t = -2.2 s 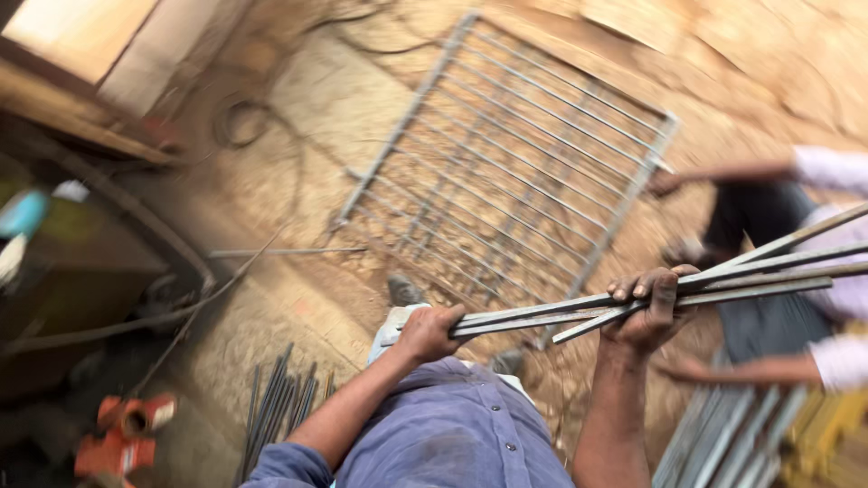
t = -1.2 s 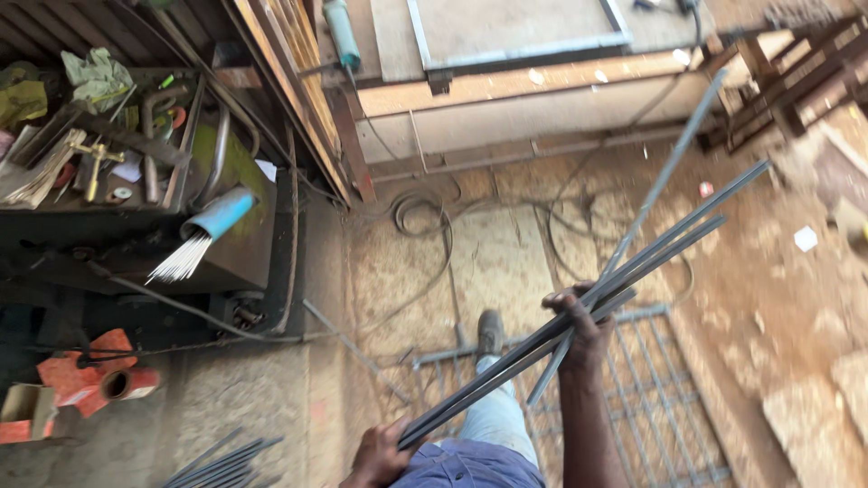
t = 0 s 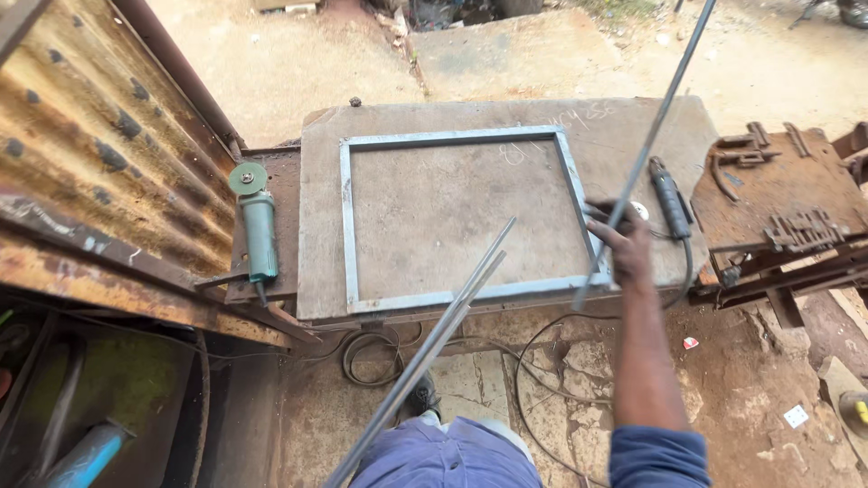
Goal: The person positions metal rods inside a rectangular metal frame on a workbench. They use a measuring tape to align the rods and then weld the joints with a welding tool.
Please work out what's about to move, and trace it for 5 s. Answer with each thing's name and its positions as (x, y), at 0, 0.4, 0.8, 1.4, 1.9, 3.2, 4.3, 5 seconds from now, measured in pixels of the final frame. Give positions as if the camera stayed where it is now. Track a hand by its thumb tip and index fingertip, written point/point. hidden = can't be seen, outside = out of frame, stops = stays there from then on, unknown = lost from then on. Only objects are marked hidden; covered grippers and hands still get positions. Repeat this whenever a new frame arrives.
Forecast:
short metal rod: (648, 142) (515, 164) (483, 171) (468, 167) (477, 148) stops
short metal rod: (414, 369) (427, 349) (439, 359) (449, 279) (449, 242) (452, 215) (470, 207) (470, 207)
long metal rod: (423, 352) (440, 333) (454, 344) (488, 263) (478, 232) (483, 229) (479, 241) (465, 251)
long metal rod: (418, 365) (435, 345) (453, 350) (483, 266) (474, 236) (488, 232) (491, 241) (452, 249)
white tape measure: (637, 211) (637, 211) (637, 211) (637, 211) (637, 211) (646, 250) (659, 259) (659, 259)
left hand: (342, 474)/(329, 462) (359, 440)/(349, 420) (393, 405)/(381, 398) (401, 293)/(397, 288) (403, 246)/(395, 234) (418, 219)/(414, 216) (469, 223)/(458, 223) (349, 245)/(330, 248)
right hand: (589, 227)/(598, 206) (558, 178)/(563, 170) (511, 174)/(514, 169) (505, 173)/(497, 159) (605, 201)/(620, 179) (630, 251)/(662, 226) (621, 231)/(621, 235) (610, 235)/(609, 232)

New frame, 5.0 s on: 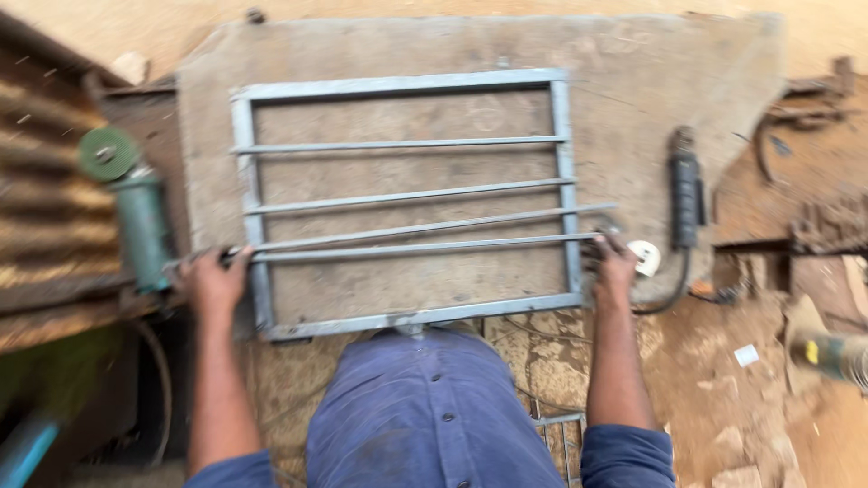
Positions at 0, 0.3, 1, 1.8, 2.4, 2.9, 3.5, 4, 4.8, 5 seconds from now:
short metal rod: (400, 144) (400, 144) (400, 144) (400, 144) (400, 144) (400, 144) (400, 144) (400, 144) (400, 144) (410, 186)
long metal rod: (414, 229) (414, 229) (438, 231) (424, 138) (425, 156) (423, 140) (431, 151) (440, 131) (430, 139) (430, 139)
long metal rod: (391, 251) (391, 255) (422, 271) stops
left hand: (252, 252)/(230, 251) (257, 265)/(227, 256) (243, 258)/(236, 251) (234, 143)/(222, 150) (232, 159)/(222, 160) (231, 155)/(224, 154) (237, 164)/(232, 163) (246, 158)/(238, 160) (239, 194)/(229, 187) (239, 199)/(230, 191)
right hand: (596, 237)/(596, 229) (603, 243)/(601, 235) (629, 220)/(638, 206) (607, 123)/(604, 104) (609, 141)/(608, 137) (612, 118)/(608, 114) (617, 139)/(615, 133) (626, 125)/(626, 111) (595, 173)/(592, 159) (573, 190)/(571, 174)

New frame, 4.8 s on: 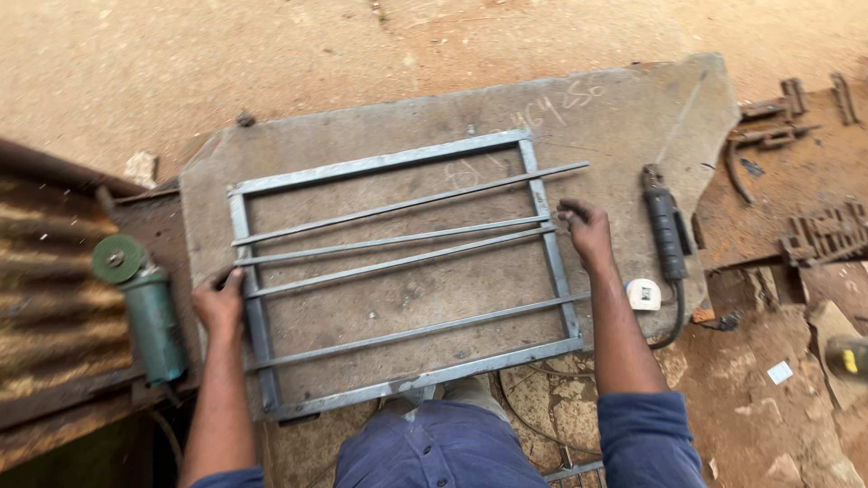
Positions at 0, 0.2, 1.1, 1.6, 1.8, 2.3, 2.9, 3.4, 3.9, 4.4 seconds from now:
short metal rod: (401, 262) (401, 262) (392, 263) (394, 264) (402, 278) (413, 285) (399, 289) stops
left hand: (237, 275)/(227, 269) (237, 279)/(229, 272) (236, 291)/(227, 280) (240, 303)/(235, 296) (245, 318)/(239, 313) (248, 334)/(248, 321) (245, 299)/(231, 277) (243, 297)/(223, 272) (237, 267)/(218, 237) (237, 256)/(220, 228)
right hand: (569, 214)/(564, 201) (550, 232)/(546, 217) (555, 239)/(566, 208) (559, 249)/(574, 217) (564, 259)/(580, 222) (573, 265)/(590, 230) (553, 236)/(573, 198) (568, 242)/(590, 203) (654, 305)/(691, 285) (651, 304)/(692, 281)

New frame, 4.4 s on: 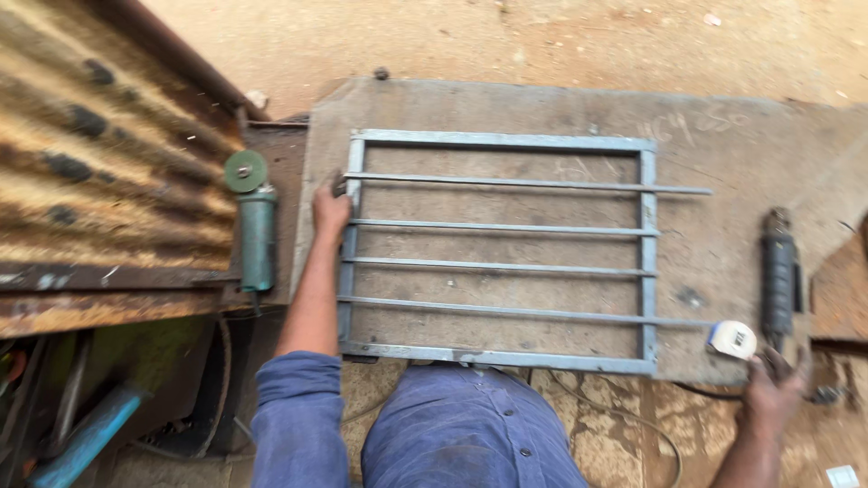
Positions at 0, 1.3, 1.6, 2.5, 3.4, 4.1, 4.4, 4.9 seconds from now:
long metal rod: (505, 312) (505, 312) (490, 304) (496, 311) (486, 306) (489, 314) (499, 327) (499, 327)
white tape measure: (732, 339) (788, 363) (595, 358) (601, 332) (601, 325) (587, 335) (497, 339) (447, 314)
left hand: (344, 198)/(336, 168) (377, 305)/(370, 311) (534, 336)/(571, 308) (502, 324)/(499, 299) (492, 313)/(492, 301) (506, 323)/(494, 296) (468, 309)/(467, 316) (312, 312)/(318, 318)
right hand: (751, 352)/(807, 341) (768, 347)/(799, 339) (609, 361)/(609, 339) (620, 325)/(614, 321) (618, 316)/(612, 314) (583, 326)/(591, 316) (485, 352)/(484, 317) (447, 324)/(439, 313)

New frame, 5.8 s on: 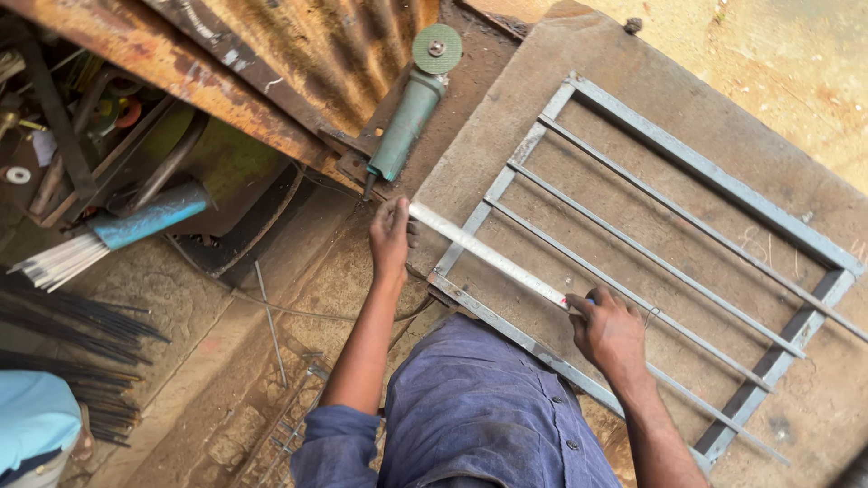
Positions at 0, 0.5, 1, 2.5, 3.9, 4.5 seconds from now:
short metal rod: (628, 294) (628, 294) (628, 294) (628, 294) (620, 301) (635, 312)
long metal rod: (597, 332) (597, 332) (585, 336) (591, 338) (628, 359) (628, 359)
white tape measure: (578, 308) (592, 423) outside outside outside outside
left hand: (408, 206)/(411, 205) (542, 302)/(539, 286) (620, 368)/(631, 350) (609, 352)/(603, 339) (621, 308)/(620, 296) (639, 321)/(642, 302)
right hand: (572, 316)/(569, 299) (579, 427)/(583, 400) outside outside outside/(679, 481) outside/(681, 486)

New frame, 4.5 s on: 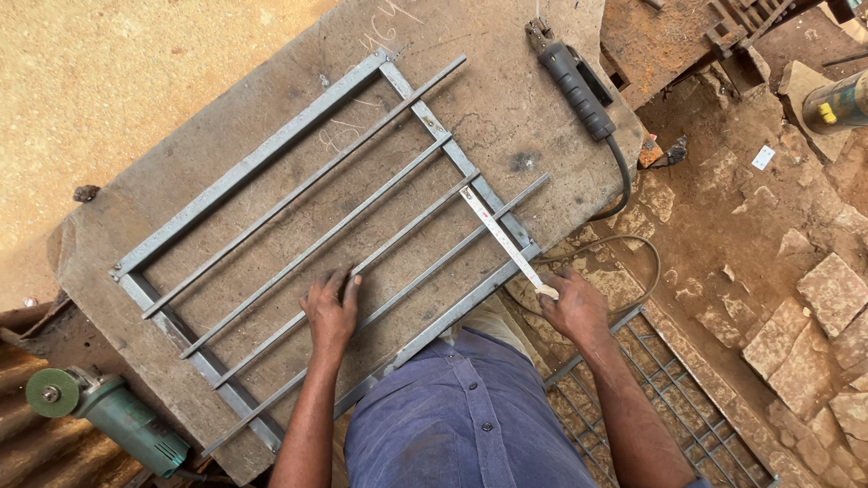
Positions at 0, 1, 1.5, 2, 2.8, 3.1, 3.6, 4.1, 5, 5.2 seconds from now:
long metal rod: (304, 187) (304, 187) (304, 187) (304, 187) (307, 195) (309, 193) (307, 191) (306, 184) (269, 194) (269, 194)
white tape measure: (549, 291) (553, 302) (557, 292) (555, 288) (531, 255) (529, 250) (529, 247) (502, 211) (453, 247) (416, 282)
left hand: (357, 279)/(346, 264) (350, 240)/(321, 216) (336, 240)/(330, 237) (334, 237)/(329, 235) (306, 201)/(300, 194) (308, 199)/(304, 196) (308, 199)/(304, 197) (308, 194)/(305, 193) (251, 195)/(232, 183) (233, 240)/(225, 235)
right hand: (543, 299)/(543, 282) (545, 308)/(548, 289) (549, 299)/(552, 279) (549, 297)/(551, 277) (522, 265)/(526, 245) (520, 259)/(525, 240) (520, 254)/(525, 237) (494, 219)/(500, 202) (443, 256)/(442, 239) (407, 294)/(403, 277)

